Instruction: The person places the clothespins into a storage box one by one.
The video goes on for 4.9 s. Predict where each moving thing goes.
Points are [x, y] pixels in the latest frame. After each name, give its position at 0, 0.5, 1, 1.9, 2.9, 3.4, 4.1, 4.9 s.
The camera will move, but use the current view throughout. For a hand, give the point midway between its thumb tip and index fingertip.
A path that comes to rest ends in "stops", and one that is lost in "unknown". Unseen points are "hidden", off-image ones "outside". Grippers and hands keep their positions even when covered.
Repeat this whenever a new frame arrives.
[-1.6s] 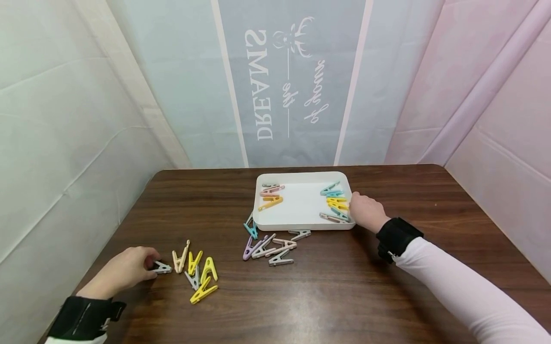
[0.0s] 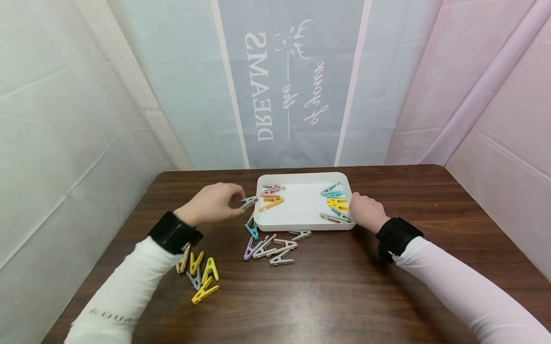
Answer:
gray clothespin: [249, 202] [277, 202] [276, 213] [272, 210] stops
left hand: [244, 209] [271, 206] [272, 211] [270, 210] [177, 247] [184, 254] [183, 258] [181, 260]

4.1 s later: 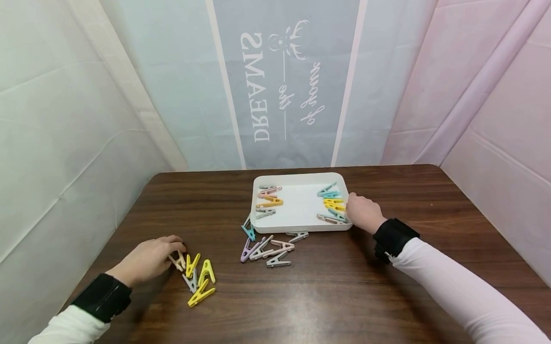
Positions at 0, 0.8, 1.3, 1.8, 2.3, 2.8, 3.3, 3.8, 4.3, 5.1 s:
beige clothespin: [178, 262] [181, 253] [189, 227] [249, 208] [274, 213] stops
left hand: [178, 260] [176, 262] [186, 237] [245, 215] [270, 218] [271, 223] [271, 221] [270, 218] [236, 222] [189, 264]

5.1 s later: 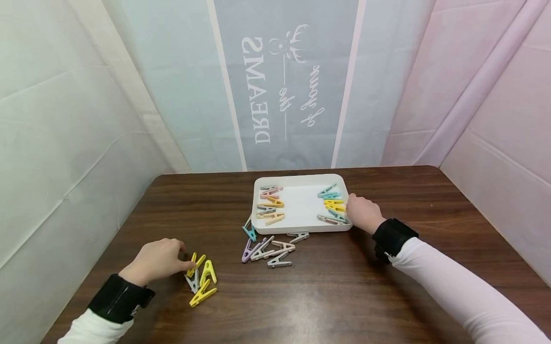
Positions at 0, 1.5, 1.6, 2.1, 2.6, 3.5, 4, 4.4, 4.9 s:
yellow clothespin: [195, 264] [195, 251] [194, 250] [210, 226] [273, 204] [265, 225] stops
left hand: [191, 265] [198, 259] [198, 259] [216, 231] [276, 213] [280, 225] [276, 224] [276, 218] [240, 220]

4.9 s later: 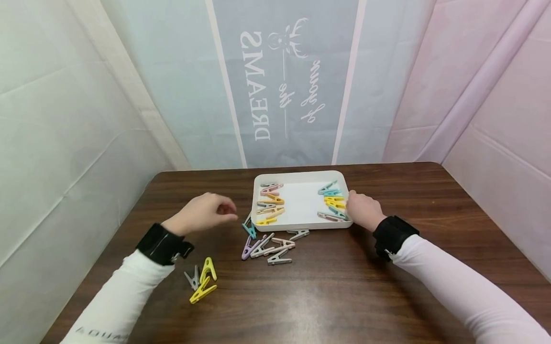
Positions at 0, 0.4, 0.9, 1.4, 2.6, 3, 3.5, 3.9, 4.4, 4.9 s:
gray clothespin: [193, 279] [193, 279] [193, 279] [192, 280] [215, 240] [266, 203] [291, 189] [296, 192] [289, 193] [285, 193]
left hand: [239, 218] [196, 269] [192, 274] [193, 278] [210, 250] [261, 207] [288, 188] [295, 185] [289, 188] [291, 178]

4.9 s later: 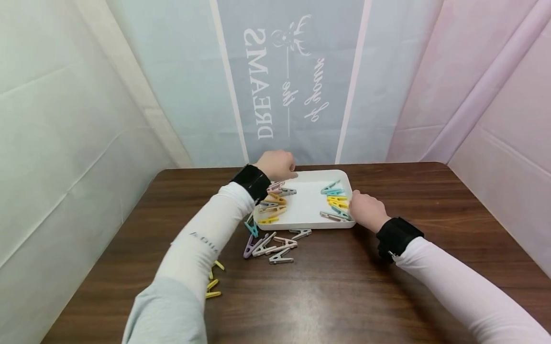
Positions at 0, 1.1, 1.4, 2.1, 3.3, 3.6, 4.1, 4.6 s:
pale yellow clothespin: [216, 266] [216, 266] [214, 266] [217, 265] [277, 200] [294, 194] [306, 197] [299, 201]
left hand: [294, 177] [216, 266] [221, 267] [225, 269] [282, 206] [301, 197] [307, 197] [302, 198]

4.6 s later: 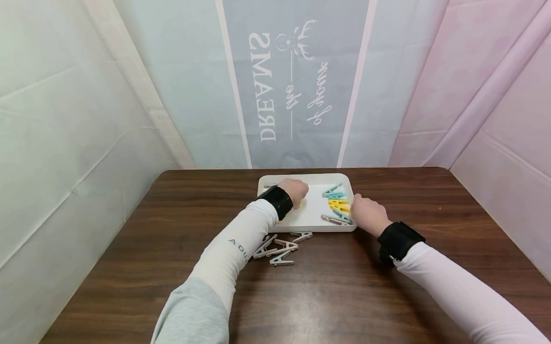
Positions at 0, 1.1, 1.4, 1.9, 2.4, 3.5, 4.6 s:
yellow clothespin: [206, 292] [206, 292] [206, 292] [206, 292] [213, 287] [251, 222] [306, 212]
left hand: [303, 201] [257, 204] [229, 243] [220, 293] [219, 291] [260, 228] [307, 214]

